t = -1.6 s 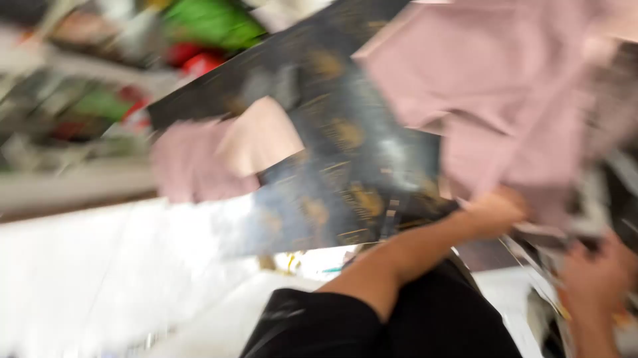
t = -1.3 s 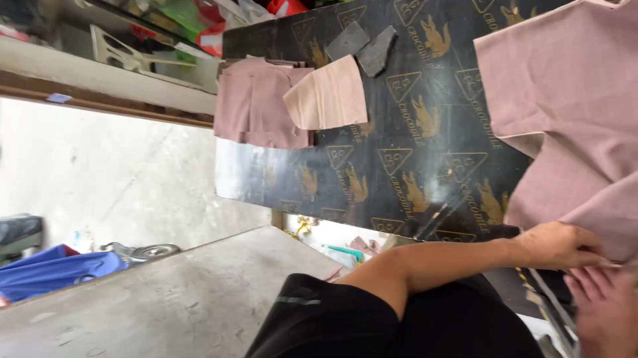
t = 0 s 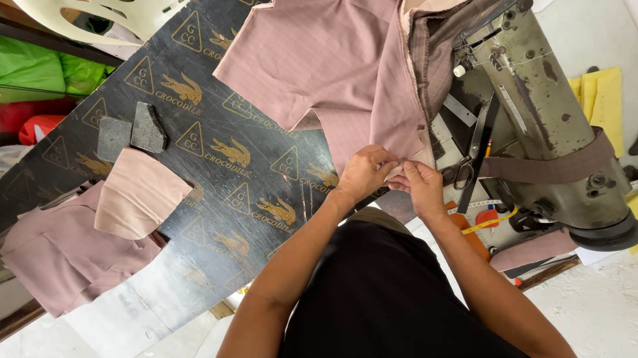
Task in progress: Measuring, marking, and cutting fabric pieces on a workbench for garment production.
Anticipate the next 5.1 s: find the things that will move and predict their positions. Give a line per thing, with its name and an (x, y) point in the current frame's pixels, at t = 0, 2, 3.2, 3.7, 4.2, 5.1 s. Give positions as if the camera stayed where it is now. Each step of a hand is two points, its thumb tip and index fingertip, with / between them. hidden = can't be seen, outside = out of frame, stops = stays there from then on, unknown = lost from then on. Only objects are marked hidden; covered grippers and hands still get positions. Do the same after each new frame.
large mauve fabric panel: (334, 80) (192, 205) (239, 208) (36, 290) (236, 142) (239, 156)
small peach and brown pocket piece: (140, 194) (140, 194) (140, 194) (140, 194) (140, 194) (107, 217)
left hand: (397, 163)/(396, 159) (222, 232)/(220, 224) (154, 268)/(128, 264) outside (173, 281)/(182, 269) (168, 248)/(166, 243)

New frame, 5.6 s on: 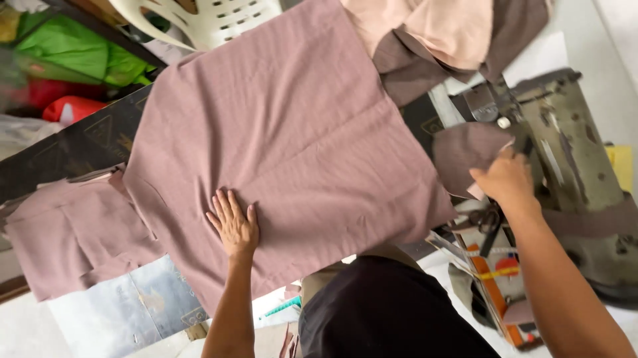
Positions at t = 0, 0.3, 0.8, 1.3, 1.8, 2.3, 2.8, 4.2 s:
large mauve fabric panel: (284, 159) (284, 159) (278, 154) (261, 156) (247, 176) (239, 151) (247, 173) (266, 145)
left hand: (251, 205)/(227, 191) (233, 211)/(216, 200) (150, 146)/(141, 144) (128, 157)/(130, 160) (53, 157)/(60, 157) (233, 201)/(212, 183) (266, 223)/(246, 208) (442, 78)/(432, 61)
right hand: (472, 163)/(500, 149) (374, 148)/(375, 127) (314, 39)/(332, 24) (343, 59)/(349, 33) (359, 0)/outside (315, 189)/(327, 159) (388, 191)/(403, 167) (410, 221)/(414, 225)

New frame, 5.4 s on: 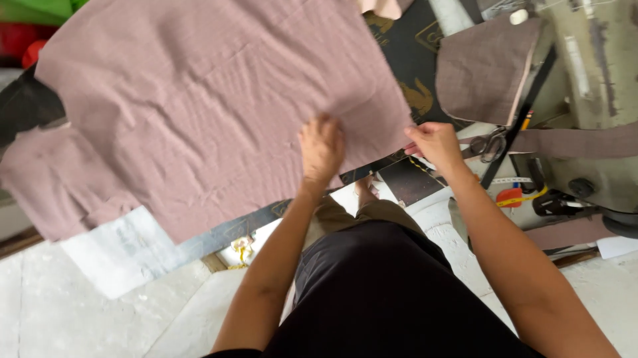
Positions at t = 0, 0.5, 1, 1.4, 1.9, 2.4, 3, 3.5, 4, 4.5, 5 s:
large mauve fabric panel: (229, 99) (278, 99) (221, 105) (220, 86) (231, 93) stops
peach and brown garment: (384, 8) (384, 8) (384, 8) (384, 8) (384, 8) (384, 8) outside outside stops
small peach and brown pocket piece: (486, 72) (486, 72) (486, 72) (486, 72) (486, 72) (486, 72) (486, 72) (486, 72) (486, 72) (439, 45) (446, 16)
metal L-square ruler: (451, 18) (451, 18) (451, 18) (451, 18) (451, 18) (451, 18) (451, 18) (451, 18) outside outside outside
left hand: (337, 136)/(336, 127) (230, 208)/(205, 202) (184, 217)/(159, 211) (175, 218)/(150, 218) (156, 181)/(127, 176) (287, 77)/(274, 48) outside outside outside outside outside
right hand: (406, 128)/(409, 134) (416, 129)/(420, 135) (330, 163)/(334, 135) (382, 140)/(397, 112) (358, 124)/(363, 99) outside outside outside outside outside (405, 48)/(423, 14)

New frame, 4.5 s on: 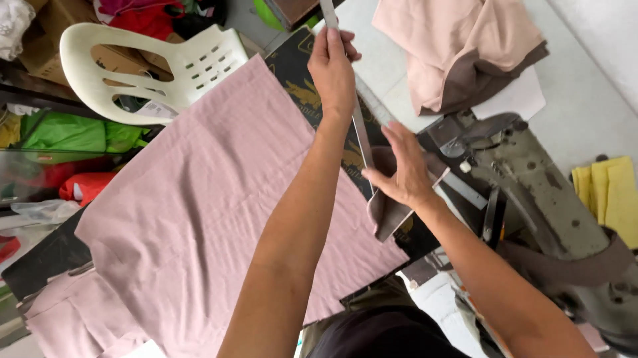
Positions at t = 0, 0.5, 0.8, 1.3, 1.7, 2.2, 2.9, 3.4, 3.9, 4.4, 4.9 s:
small peach and brown pocket piece: (401, 194) (405, 158) stops
metal L-square ruler: (357, 124) (171, 249) (226, 292) (317, 288) (325, 284) (340, 282) stops
yellow pencil: (501, 230) (501, 230) (501, 230) (501, 230) hidden hidden hidden hidden hidden hidden (404, 248)
left hand: (331, 32)/(350, 37) (102, 197)/(102, 168) (199, 352)/(185, 337) (297, 317)/(292, 306) (310, 309)/(306, 297) (327, 303)/(320, 292) (328, 303)/(317, 296) (329, 305)/(318, 301) (328, 305)/(318, 301) (329, 307)/(319, 303) (282, 336)/(271, 332)
right hand: (366, 166)/(384, 126) (374, 192)/(385, 163) (391, 240)/(407, 221) (467, 261)/(472, 250) (502, 219)/(507, 215) (497, 228)/(503, 222) (405, 252)/(412, 242) (385, 254)/(396, 241) (384, 254)/(395, 241) (384, 252)/(394, 239) (385, 244)/(397, 233)

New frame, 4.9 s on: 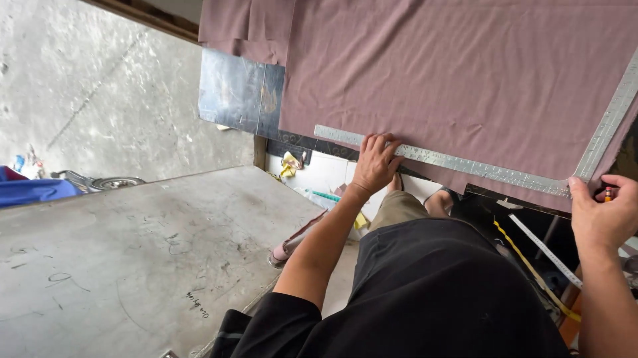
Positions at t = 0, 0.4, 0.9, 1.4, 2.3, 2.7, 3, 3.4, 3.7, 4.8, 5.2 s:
metal L-square ruler: (478, 169) (477, 168) (479, 168) (479, 168) (478, 168) (477, 162) (475, 161) (490, 165) (486, 164) (492, 168) (487, 168)
yellow pencil: (607, 195) (604, 195) hidden hidden (492, 253) (459, 238) (463, 234) hidden hidden hidden hidden
left hand: (403, 154)/(401, 141) (402, 153)/(400, 140) (398, 148)/(393, 130) (312, 124)/(298, 107) (530, 174)/(581, 170) (519, 183)/(576, 181) (524, 182)/(578, 176) (548, 172)/(597, 161) outside (355, 129)/(356, 117) (315, 137)/(315, 120)
right hand: (572, 178)/(604, 179) (573, 177)/(605, 176) (569, 193)/(610, 175) (578, 206)/(598, 188) (517, 262)/(505, 252) (481, 250)/(471, 238) (480, 244)/(471, 233) (479, 240)/(476, 231) (532, 206)/(545, 206) (538, 187)/(568, 186) (536, 189)/(563, 188)

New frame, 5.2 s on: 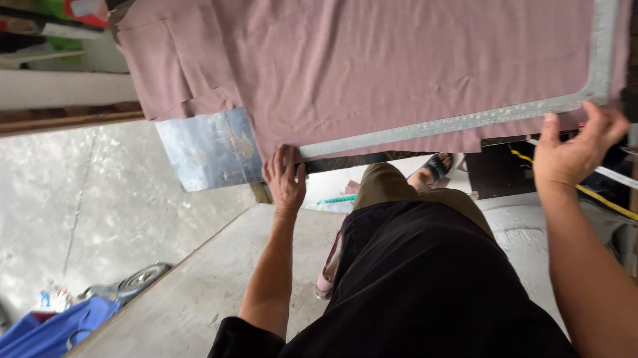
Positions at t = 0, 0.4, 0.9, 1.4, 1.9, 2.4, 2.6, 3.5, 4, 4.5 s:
metal L-square ruler: (488, 117) (480, 115) (481, 110) (485, 111) (483, 109) (475, 114) (482, 113) (475, 113) (441, 119) (461, 114)
yellow pencil: hidden (603, 137) (515, 148) (467, 134) outside (551, 120) (528, 129) (436, 165) (365, 152) (430, 131)
left hand: (300, 165)/(292, 148) (298, 146)/(290, 129) (491, 110)/(534, 106) (479, 115)/(549, 102) (475, 118)/(553, 102) (453, 118)/(549, 103) (452, 118)/(550, 103) (355, 138)/(387, 138) (336, 140)/(385, 134) (333, 140)/(384, 133)
right hand: (553, 116)/(583, 104) (592, 121)/(606, 115) (528, 151)/(518, 144) (467, 132)/(469, 127) outside (548, 112)/(560, 106) (455, 129)/(453, 128) (431, 165)/(440, 159) (357, 150)/(363, 147) (433, 136)/(430, 134)

